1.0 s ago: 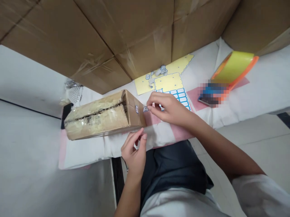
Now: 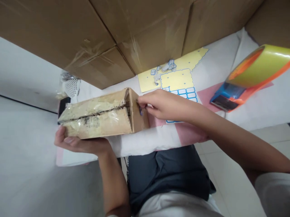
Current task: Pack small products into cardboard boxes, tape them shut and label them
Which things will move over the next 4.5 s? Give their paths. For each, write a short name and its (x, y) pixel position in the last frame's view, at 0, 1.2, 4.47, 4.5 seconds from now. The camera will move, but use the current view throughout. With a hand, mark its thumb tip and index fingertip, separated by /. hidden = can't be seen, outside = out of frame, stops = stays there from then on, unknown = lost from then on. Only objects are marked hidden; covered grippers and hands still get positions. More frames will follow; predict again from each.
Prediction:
worn taped cardboard box: (103, 115) (104, 115) outside outside
left hand: (69, 140)/(66, 128) (68, 142)/(69, 128) (153, 117)/(158, 113) (153, 117)/(157, 114)
right hand: (150, 108)/(147, 113) (143, 110)/(134, 95) (279, 33)/outside (279, 33)/outside

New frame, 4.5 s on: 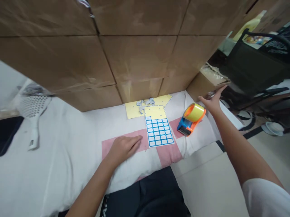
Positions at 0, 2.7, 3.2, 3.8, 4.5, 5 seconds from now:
worn taped cardboard box: (207, 84) (203, 80) stops
cardboard box with shiny taped flaps: hidden (55, 170) (71, 148) (80, 158) (79, 153) (82, 153)
purple tissue pack: hidden hidden hidden (32, 169) (73, 145) (75, 146)
right hand: (198, 97)/(226, 86) (109, 182)/(116, 134) (111, 179)/(120, 130) (110, 171)/(118, 131) (113, 161)/(121, 128) (114, 160)/(121, 128)

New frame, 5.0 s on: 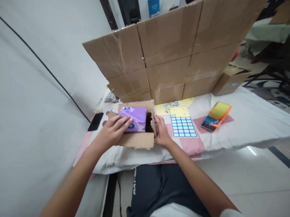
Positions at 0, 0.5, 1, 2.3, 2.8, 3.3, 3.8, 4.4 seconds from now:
cardboard box with shiny taped flaps: (134, 127) (133, 126) (134, 126) (136, 127) (137, 129) (136, 129) (137, 131) (135, 132)
purple tissue pack: (133, 119) (135, 121) (140, 126) (134, 120) hidden hidden hidden hidden
orange and blue tape dispenser: (216, 117) (216, 117) (216, 117) (216, 117) (216, 117) (216, 117) (217, 118) (205, 143)
left hand: (122, 129)/(132, 121) (128, 127)/(133, 118) (135, 130)/(139, 130) (120, 125)/(111, 117) (127, 133)/(130, 125) (130, 134)/(130, 126) (130, 134)/(127, 124) (194, 152)/(194, 148)
right hand: (148, 138)/(154, 115) (148, 137)/(154, 114) (147, 137)/(154, 114) (156, 127)/(155, 108) (154, 123)/(149, 122) (210, 127)/(217, 121) (217, 108)/(217, 110) (222, 136)/(201, 130)

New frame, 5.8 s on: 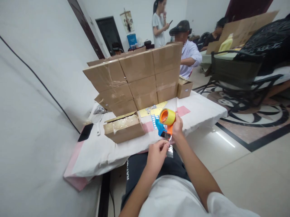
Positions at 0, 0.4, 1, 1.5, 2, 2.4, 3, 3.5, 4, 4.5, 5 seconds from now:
orange and blue tape dispenser: (166, 122) (168, 122) (168, 124) (197, 118) (185, 112) (179, 108) stops
strip of clear tape: (170, 149) (172, 158) (164, 157) (122, 140) (122, 138) (132, 150) (125, 125) (113, 120) (115, 125) (117, 123) (115, 125)
left hand: (168, 144)/(172, 146) (170, 154)/(174, 155) (162, 153)/(165, 153) (123, 143)/(124, 142) (123, 139)/(123, 138) (129, 143)/(130, 140) (124, 144)/(121, 140) (104, 140)/(104, 138) (117, 136)/(117, 129) (124, 140)/(121, 131) (113, 128)/(107, 125)
right hand: (177, 111)/(172, 116) (177, 110)/(172, 113) (171, 113)/(168, 116) (206, 110)/(198, 112) unknown

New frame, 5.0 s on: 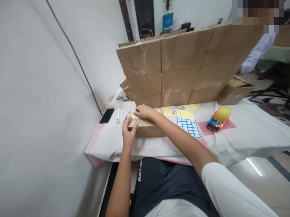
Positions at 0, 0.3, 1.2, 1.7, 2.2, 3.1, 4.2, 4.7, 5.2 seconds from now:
strip of clear tape: (136, 119) (141, 118) (144, 118) stops
sheet of blue-edged labels: (187, 124) (187, 124) (188, 126) (188, 122) (187, 123) (189, 117) (186, 115) (187, 116) (193, 118)
small blue-edged label: hidden hidden hidden hidden hidden hidden (178, 117) (184, 118) (184, 121)
left hand: (135, 124)/(129, 118) (137, 129)/(132, 121) (181, 120)/(173, 114) (179, 117)/(176, 114) (181, 118)/(176, 114) (186, 119)/(179, 109) (182, 118)/(183, 117) (183, 119)/(185, 119) (181, 120)/(180, 116)
right hand: (134, 113)/(136, 114) (161, 112)/(159, 110) (187, 115)/(187, 114) (190, 115)/(200, 104) (188, 117)/(191, 109) (190, 118)/(188, 113) (196, 115)/(195, 116) (195, 114)/(195, 114) (200, 113)/(200, 109)

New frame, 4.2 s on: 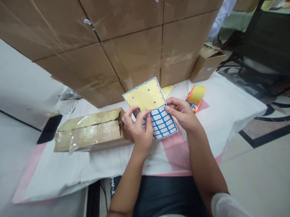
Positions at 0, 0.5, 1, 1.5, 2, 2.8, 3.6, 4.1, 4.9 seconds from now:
cardboard box with shiny taped flaps: (92, 131) (92, 131) (92, 131) (92, 131) (98, 132) (101, 129) (100, 137) (99, 136) (104, 141)
strip of clear tape: (74, 136) (74, 136) (74, 136) (74, 136) (75, 137) (80, 131) (81, 137) (82, 136) (75, 144)
sheet of blue-edged labels: (151, 110) (154, 110) (166, 106) (168, 109) stops
small blue-edged label: (142, 115) (150, 115) (149, 119) (149, 123) (133, 125) (129, 123) (127, 137) (128, 138) hidden
left hand: (148, 115)/(149, 111) (148, 117)/(151, 115) (145, 118)/(142, 113) (145, 123)/(142, 111) (66, 132)/(52, 131) (71, 131)/(62, 130) (71, 130)/(70, 128) (73, 130)/(71, 128) unknown
right hand: (163, 108)/(164, 108) (164, 103)/(165, 103) (173, 99)/(172, 93) (150, 121)/(149, 124) (134, 123)/(135, 124) (129, 126)/(130, 125) (125, 142)/(123, 124) (125, 141)/(122, 123) (139, 175)/(151, 119)

